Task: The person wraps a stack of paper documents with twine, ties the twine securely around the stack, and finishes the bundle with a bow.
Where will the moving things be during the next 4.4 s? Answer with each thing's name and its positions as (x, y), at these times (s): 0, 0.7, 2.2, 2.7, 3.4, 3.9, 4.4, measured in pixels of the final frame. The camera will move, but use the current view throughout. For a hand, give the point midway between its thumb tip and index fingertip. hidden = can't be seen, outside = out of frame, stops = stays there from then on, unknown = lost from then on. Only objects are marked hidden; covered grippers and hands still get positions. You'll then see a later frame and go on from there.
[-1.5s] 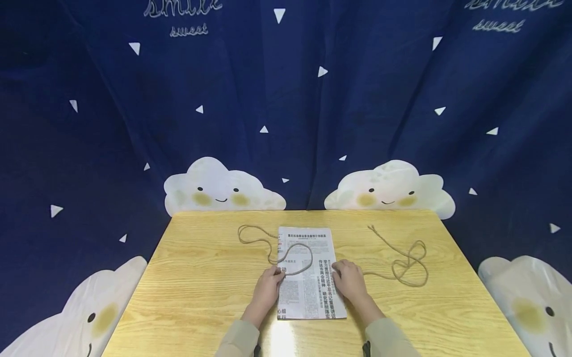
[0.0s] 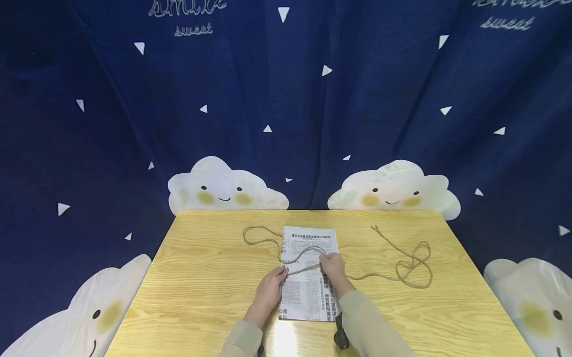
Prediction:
length of brown twine: (315, 267) (334, 254) (340, 264) (339, 264) (339, 264) (338, 264) (334, 266)
right hand: (325, 261) (363, 235) (390, 256) (402, 255) (412, 261) (389, 237) (347, 242)

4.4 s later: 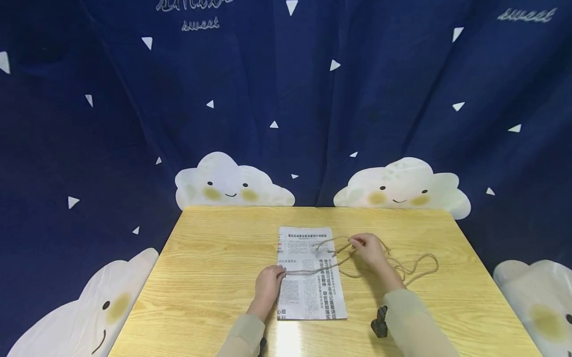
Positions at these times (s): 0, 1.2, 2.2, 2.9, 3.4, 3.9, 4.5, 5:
length of brown twine: (340, 264) (343, 262) (342, 263) (339, 264) (334, 264) (331, 264) (327, 263) (325, 263)
left hand: (289, 273) (288, 272) (297, 283) (255, 281) (231, 278) (260, 269) (285, 276) (271, 271)
right hand: (353, 240) (322, 262) (375, 253) (395, 255) (406, 259) (395, 256) (370, 266) (386, 257)

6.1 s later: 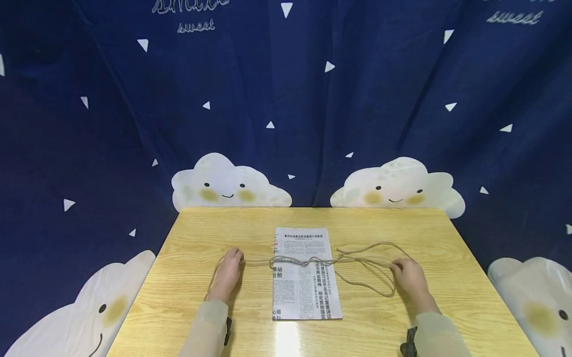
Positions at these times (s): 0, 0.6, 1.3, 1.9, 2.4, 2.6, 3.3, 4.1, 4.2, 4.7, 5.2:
left hand: (246, 262) (243, 269) (281, 266) (284, 268) (285, 269) (283, 270) (267, 266) (282, 260) (285, 261) (287, 262) (270, 262)
right hand: (394, 265) (398, 269) (374, 259) (372, 261) (372, 264) (375, 267) (391, 271) (390, 267) (388, 265) (387, 273) (397, 273)

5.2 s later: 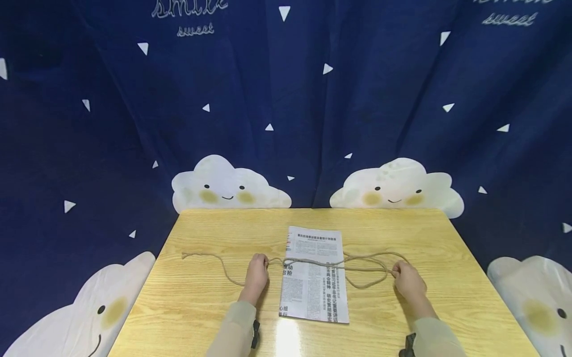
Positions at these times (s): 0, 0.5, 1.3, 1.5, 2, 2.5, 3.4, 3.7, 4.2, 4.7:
left hand: (270, 263) (265, 260) (287, 266) (285, 268) (274, 261) (264, 263) (292, 267) (284, 263) (277, 260) (275, 261)
right hand: (397, 273) (396, 274) (378, 272) (380, 273) (384, 272) (388, 273) (369, 273) (373, 272) stops

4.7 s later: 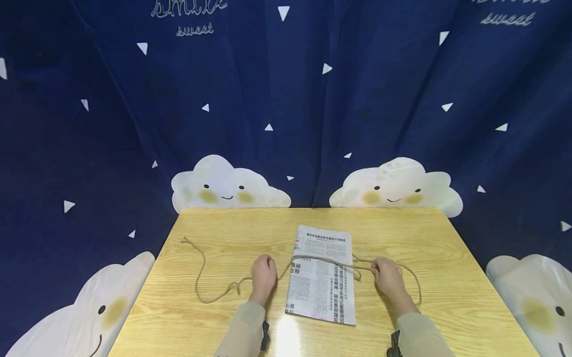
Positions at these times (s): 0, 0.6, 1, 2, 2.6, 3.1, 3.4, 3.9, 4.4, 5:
stack of folded newspapers: (323, 274) (323, 274) (323, 274) (323, 274) (326, 274) (324, 272) (318, 268) (312, 266) stops
left hand: (275, 260) (293, 265) (283, 261) (280, 260) (308, 289) (303, 287) (294, 273) (288, 259) (285, 261) (275, 269)
right hand: (374, 270) (362, 273) (369, 271) (371, 265) (354, 247) (352, 257) (353, 269) (346, 288) (346, 279) (360, 247)

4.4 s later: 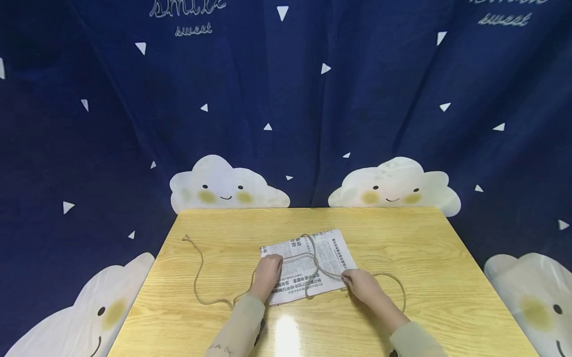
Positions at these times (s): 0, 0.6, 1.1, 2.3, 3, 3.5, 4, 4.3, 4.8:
left hand: (285, 260) (274, 269) (271, 271) (277, 264) stops
right hand: (345, 278) (359, 247) (362, 257) (363, 273) (363, 262) (363, 265) stops

